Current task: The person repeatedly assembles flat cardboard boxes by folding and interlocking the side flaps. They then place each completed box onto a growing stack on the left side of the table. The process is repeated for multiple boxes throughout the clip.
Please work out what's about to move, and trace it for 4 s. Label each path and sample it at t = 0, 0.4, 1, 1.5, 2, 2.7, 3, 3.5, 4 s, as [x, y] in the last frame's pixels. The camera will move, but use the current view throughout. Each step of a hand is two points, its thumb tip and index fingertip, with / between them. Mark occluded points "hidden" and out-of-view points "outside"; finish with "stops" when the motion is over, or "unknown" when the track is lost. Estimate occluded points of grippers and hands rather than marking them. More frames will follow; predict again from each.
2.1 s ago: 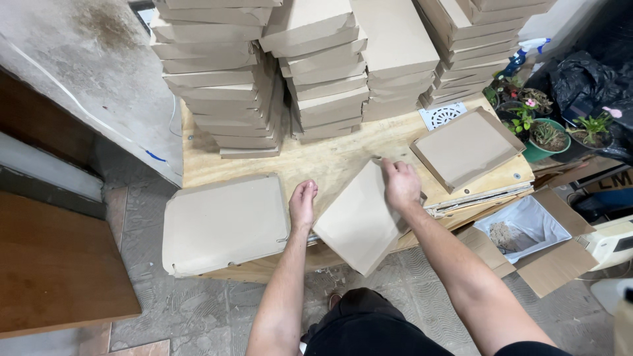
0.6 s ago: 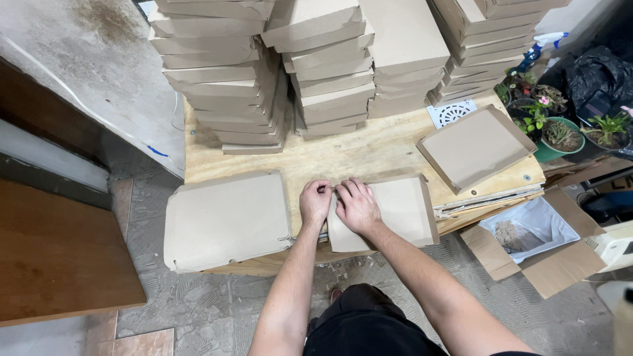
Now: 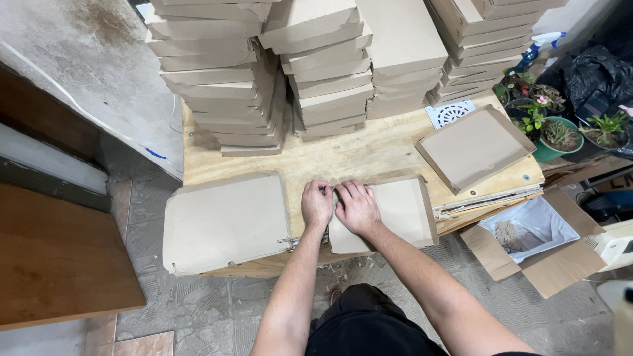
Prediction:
left hand: [329, 187]/[326, 185] [329, 187]/[325, 185] [323, 186]/[318, 182] [336, 193]/[334, 182] [333, 195]/[332, 185] [344, 186]/[341, 186] [378, 181]/[377, 172] [379, 188]/[376, 166] [343, 196]/[322, 191]
right hand: [337, 203]/[336, 186] [337, 204]/[336, 183] [342, 200]/[342, 191] [377, 176]/[385, 164] [420, 138]/[380, 138] [433, 147]/[389, 127] [431, 148]/[389, 128] [431, 146]/[391, 124] [384, 144]/[384, 148]

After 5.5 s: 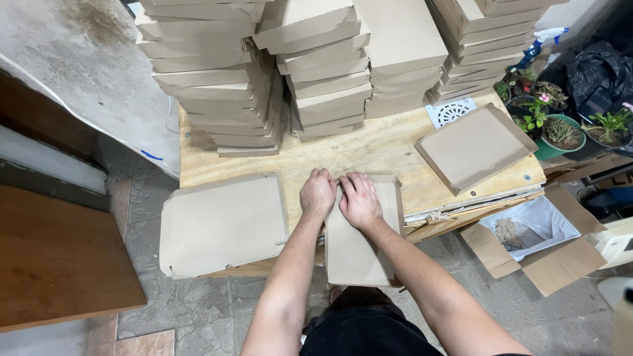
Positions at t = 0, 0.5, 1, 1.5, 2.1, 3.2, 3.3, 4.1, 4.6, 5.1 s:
brown cardboard box tray: [363, 229] [364, 229] [371, 223] [374, 204] [381, 207] [380, 207] [379, 207] [364, 183] [354, 167] [361, 190]
left hand: [333, 181]/[328, 183] [324, 187]/[320, 187] [313, 181]/[317, 185] [323, 193]/[321, 182] [324, 190]/[325, 180] [317, 184]/[315, 184] [320, 186]/[317, 184] [299, 165]/[302, 160] [305, 184]/[296, 181] [313, 209]/[312, 191]
right hand: [343, 197]/[340, 178] [343, 196]/[340, 177] [372, 172]/[372, 168] [419, 166]/[419, 161] [337, 200]/[333, 180] [337, 198]/[333, 183] [337, 199]/[333, 182] [420, 166]/[423, 163] [411, 168]/[420, 166] [407, 183]/[407, 168]

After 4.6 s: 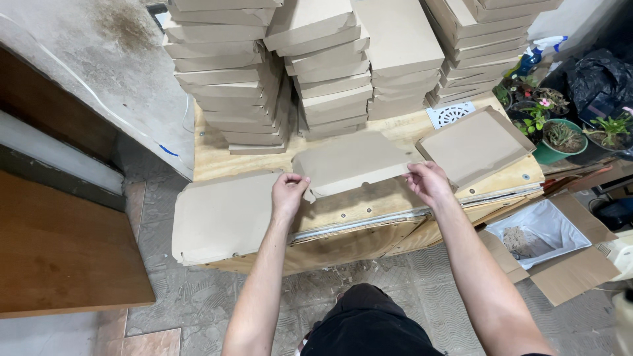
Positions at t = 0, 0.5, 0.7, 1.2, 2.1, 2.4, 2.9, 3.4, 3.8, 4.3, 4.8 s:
brown cardboard box tray: [354, 164] [361, 186] [361, 192] [359, 198] [289, 183] [250, 202] [235, 213] [233, 215] [234, 213] [227, 218] [228, 218]
left hand: [308, 179]/[300, 177] [316, 204]/[315, 188] [319, 214]/[312, 190] [313, 202]/[305, 186] [238, 193]/[234, 170] [192, 208]/[192, 190] [183, 217]/[181, 212] [168, 212]/[173, 218] [199, 217]/[177, 215] [243, 208]/[223, 200] [270, 207]/[263, 193]
right hand: [409, 166]/[418, 165] [405, 181]/[406, 167] [403, 187]/[402, 168] [398, 186]/[397, 174] [336, 184]/[329, 162] [294, 195]/[288, 178] [272, 211]/[270, 191] [262, 217]/[268, 192] [260, 216]/[265, 190] [260, 215]/[266, 191] [278, 221]/[275, 201]

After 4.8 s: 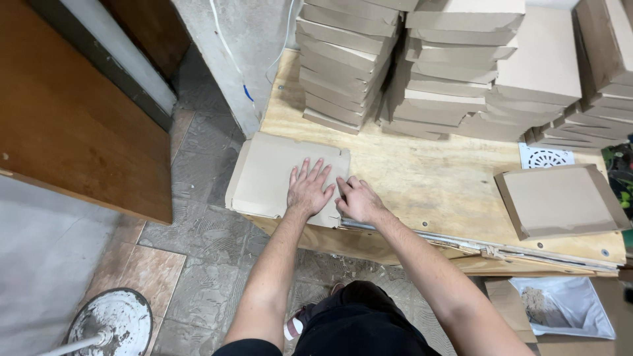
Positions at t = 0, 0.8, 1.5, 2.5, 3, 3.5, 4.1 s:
brown cardboard box tray: [560, 200] [562, 200] [459, 197] [455, 203] stops
left hand: [334, 185]/[330, 168] [412, 201]/[406, 187] [409, 192]/[402, 169] [404, 175]/[405, 164] [407, 171]/[404, 169] [407, 169]/[403, 169] [401, 178]/[403, 169]
right hand: [336, 201]/[338, 180] [490, 210]/[508, 202] [418, 211]/[408, 203] [409, 188]/[420, 163] [409, 188]/[419, 162] [408, 189]/[417, 164] [431, 185]/[446, 166]

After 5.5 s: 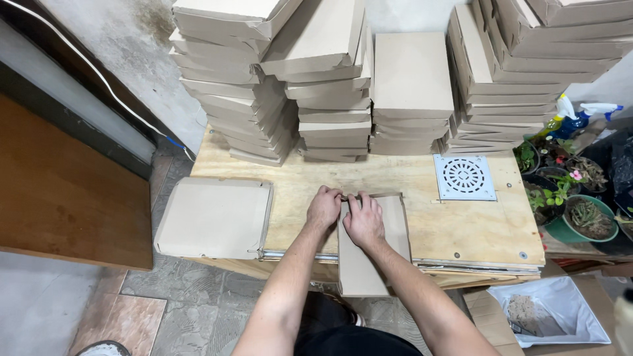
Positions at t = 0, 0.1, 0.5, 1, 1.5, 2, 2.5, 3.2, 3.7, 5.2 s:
brown cardboard box tray: [374, 244] [374, 244] [376, 245] [372, 244] [402, 247] [390, 231] [388, 230] [389, 233] [391, 233] [377, 251]
left hand: [340, 195]/[342, 192] [342, 197]/[341, 196] [343, 196]/[340, 197] [327, 207]/[329, 197] [327, 204]/[323, 194] [334, 207]/[333, 196] [333, 203]/[334, 199] [330, 202]/[328, 203] [327, 200]/[327, 205] [347, 213]/[348, 194]
right hand: [349, 215]/[349, 195] [349, 216]/[349, 196] [350, 215]/[350, 193] [351, 213]/[361, 187] [357, 223]/[359, 219] [343, 233]/[334, 223] [346, 223]/[342, 203] [348, 222]/[351, 199] [392, 207]/[397, 197] [358, 221]/[360, 196]

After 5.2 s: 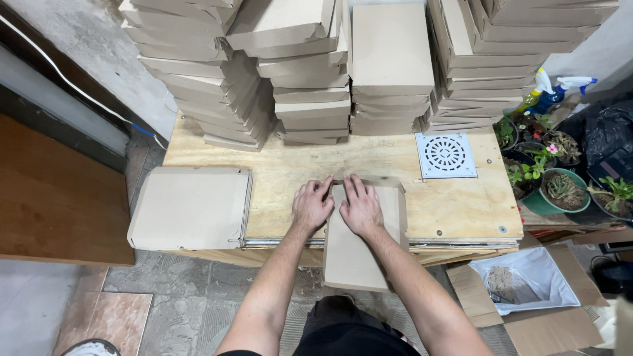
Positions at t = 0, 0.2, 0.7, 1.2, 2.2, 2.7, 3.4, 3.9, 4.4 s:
brown cardboard box tray: [364, 233] [366, 233] [365, 232] [363, 233] [371, 194] [378, 161] [350, 192] [351, 202] [338, 208]
left hand: [332, 196]/[332, 177] [337, 190]/[337, 180] [336, 180]/[332, 178] [333, 188]/[331, 180] [334, 162]/[335, 162] [320, 137]/[330, 144] [311, 188]/[307, 170] [307, 205]/[304, 191] [289, 207]/[288, 191]
right hand: [344, 204]/[345, 178] [343, 203]/[343, 181] [343, 202]/[346, 179] [345, 203]/[350, 179] [409, 189]/[419, 178] [437, 166]/[437, 160] [383, 205]/[387, 199] [397, 190]/[401, 185] [377, 209]/[375, 192]

